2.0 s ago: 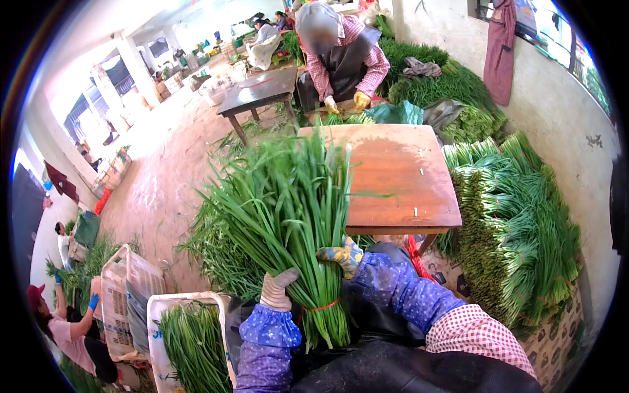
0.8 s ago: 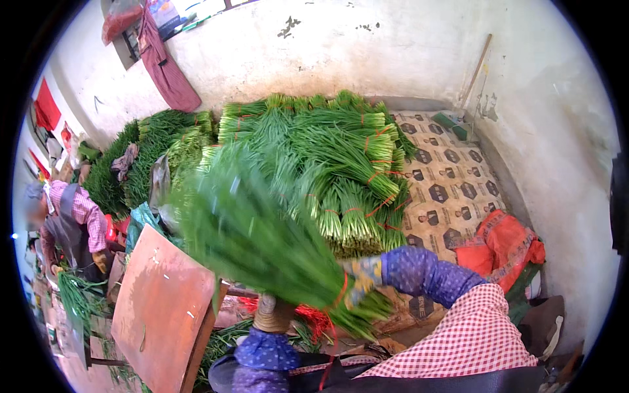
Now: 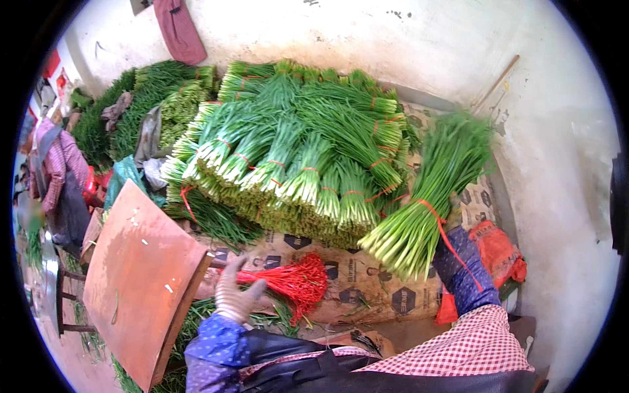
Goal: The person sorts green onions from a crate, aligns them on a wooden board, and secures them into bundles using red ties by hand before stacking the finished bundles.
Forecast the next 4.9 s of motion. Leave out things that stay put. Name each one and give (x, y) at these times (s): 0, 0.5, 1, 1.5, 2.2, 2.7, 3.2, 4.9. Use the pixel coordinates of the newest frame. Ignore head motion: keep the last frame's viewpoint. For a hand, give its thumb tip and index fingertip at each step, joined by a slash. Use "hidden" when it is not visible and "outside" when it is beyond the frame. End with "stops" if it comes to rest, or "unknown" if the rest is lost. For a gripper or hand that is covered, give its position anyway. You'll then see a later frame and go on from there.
large green onion bundle tied with red string: (432, 196) (346, 169) (327, 170) (336, 167) (322, 175) stops
left hand: (265, 283)/(246, 256) (204, 282)/(183, 245) (197, 283)/(179, 246) (194, 286)/(177, 248) (191, 282)/(179, 244) (186, 275)/(179, 240) (188, 280)/(178, 243) (213, 271)/(193, 243)
right hand: (432, 198)/(426, 188) (355, 172)/(368, 163) (326, 186)/(350, 167) (350, 181)/(365, 159) (330, 251)/(328, 239) (344, 306)/(343, 301) (338, 301)/(342, 296) (316, 265)/(315, 265)

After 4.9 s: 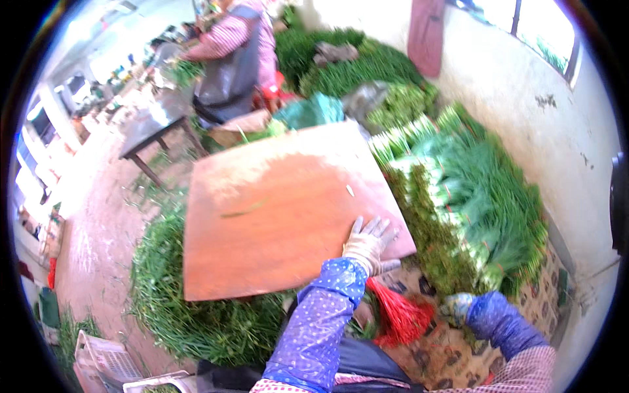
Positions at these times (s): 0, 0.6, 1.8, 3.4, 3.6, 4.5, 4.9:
single red plastic tie: hidden (318, 238) (268, 247) stops
left hand: (395, 266)/(394, 230) (167, 293)/(158, 296) outside outside outside outside outside
right hand: (446, 319)/(443, 318) (314, 174)/(305, 176) (201, 374)/(191, 362) outside outside outside outside

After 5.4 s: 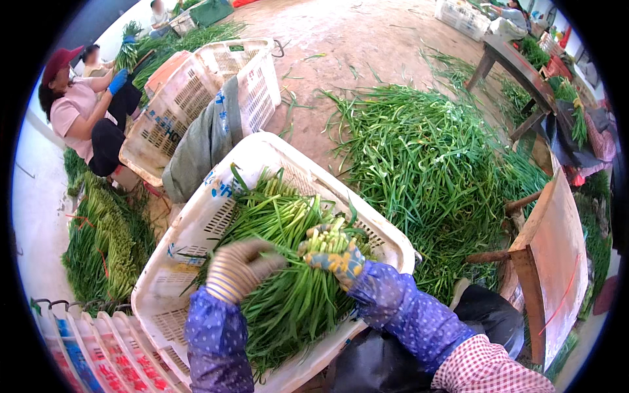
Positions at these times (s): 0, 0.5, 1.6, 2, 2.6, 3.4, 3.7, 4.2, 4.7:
loose bunch of green onions: (305, 275) (421, 248) (490, 214) (572, 172) (576, 133) (607, 146) hidden (420, 275) (339, 341)
left hand: (280, 263)/(270, 240) (292, 244)/(277, 204) (579, 305)/(573, 252) (582, 253)/(579, 232) (561, 258)/(559, 216) (505, 250)/(502, 251) (505, 291)/(489, 267) (496, 300)/(500, 284) outside
right hand: (310, 259)/(311, 232) (541, 216)/(535, 187) (583, 318)/(595, 241) (597, 237)/(608, 210) unknown

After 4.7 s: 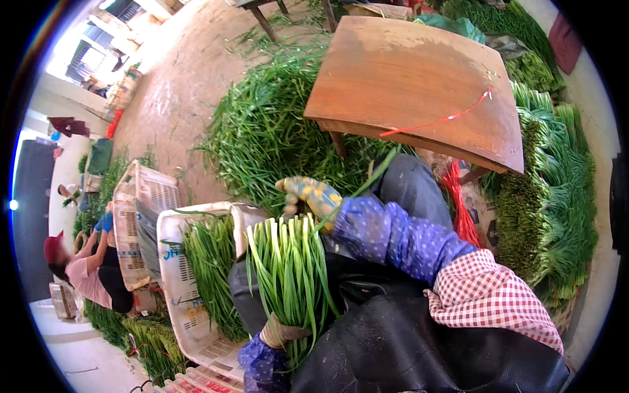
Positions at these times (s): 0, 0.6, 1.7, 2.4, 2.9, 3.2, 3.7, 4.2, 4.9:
loose bunch of green onions: (288, 285) (286, 267) (317, 271) (320, 266) (301, 275) (296, 279) (282, 283) (295, 276) (309, 274)
left hand: (311, 324)/(313, 299) (317, 295)/(316, 280) (315, 294)/(323, 280) (335, 295)/(340, 280) (325, 304)/(326, 287) (328, 316)/(322, 293) (321, 328)/(312, 304) (324, 307)/(326, 294) (330, 306)/(333, 291)
right hand: (294, 172)/(282, 185) (310, 267)/(295, 233) (300, 221)/(295, 217) (277, 200)/(269, 199) (293, 155)/(297, 166) (284, 210)/(286, 213) (297, 203)/(296, 205) (291, 204)/(286, 189) (282, 196)/(284, 201)

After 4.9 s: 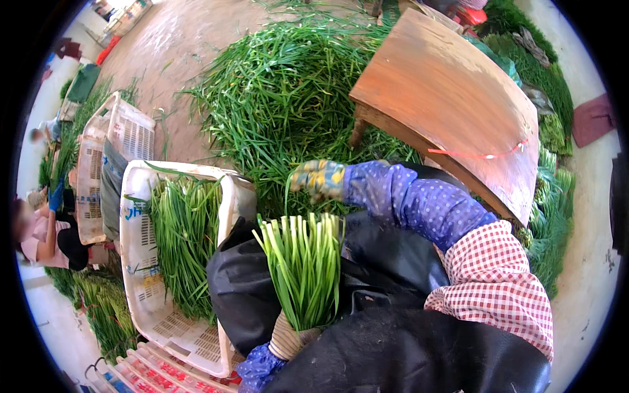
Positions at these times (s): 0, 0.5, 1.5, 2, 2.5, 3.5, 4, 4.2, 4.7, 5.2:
single red plastic tie: (481, 155) (481, 155) (481, 155) (481, 155) (481, 155) (465, 136) (522, 131) stops
loose bunch of green onions: (305, 275) (311, 271) (334, 298) (331, 181) (323, 185) (408, 87) (447, 78) (462, 92) (450, 103) (458, 96)
left hand: (324, 315)/(329, 299) (327, 316)/(331, 297) (320, 319)/(333, 310) (184, 316)/(129, 289) (282, 169)/(333, 126) (373, 159)/(377, 106) (465, 118)/(466, 118) (480, 112)/(481, 114) (362, 36)/(329, 18) (474, 198)/(478, 181)
right hand: (292, 178)/(290, 183) (278, 220)/(280, 216) (338, 296)/(283, 232) (427, 55)/(430, 48) (380, 173)/(402, 157) (468, 128)/(480, 107) (459, 183)/(474, 123) (472, 161)/(480, 116) (501, 156)/(499, 132) (504, 156)/(507, 129)

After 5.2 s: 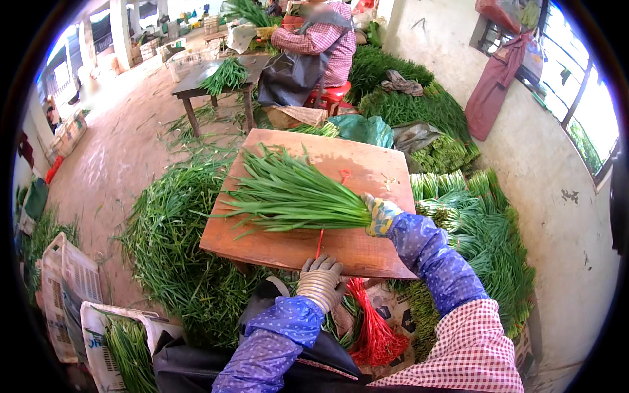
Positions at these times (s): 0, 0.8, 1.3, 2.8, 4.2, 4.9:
loose bunch of green onions: (300, 199) (306, 187) (266, 203) stops
loose bunch of green onions: hidden (139, 363) (139, 363) (131, 354) (151, 355) (153, 358)
left hand: (344, 283)/(342, 266) (312, 306)/(311, 287) (143, 358)/(116, 352) (134, 361)/(124, 352) (128, 352)/(120, 338) (127, 343)/(125, 334)
right hand: (371, 225)/(366, 198) (363, 224)/(367, 184) (211, 276)/(202, 263) (120, 336)/(121, 316) (125, 336)/(125, 324) (125, 338)/(124, 328)

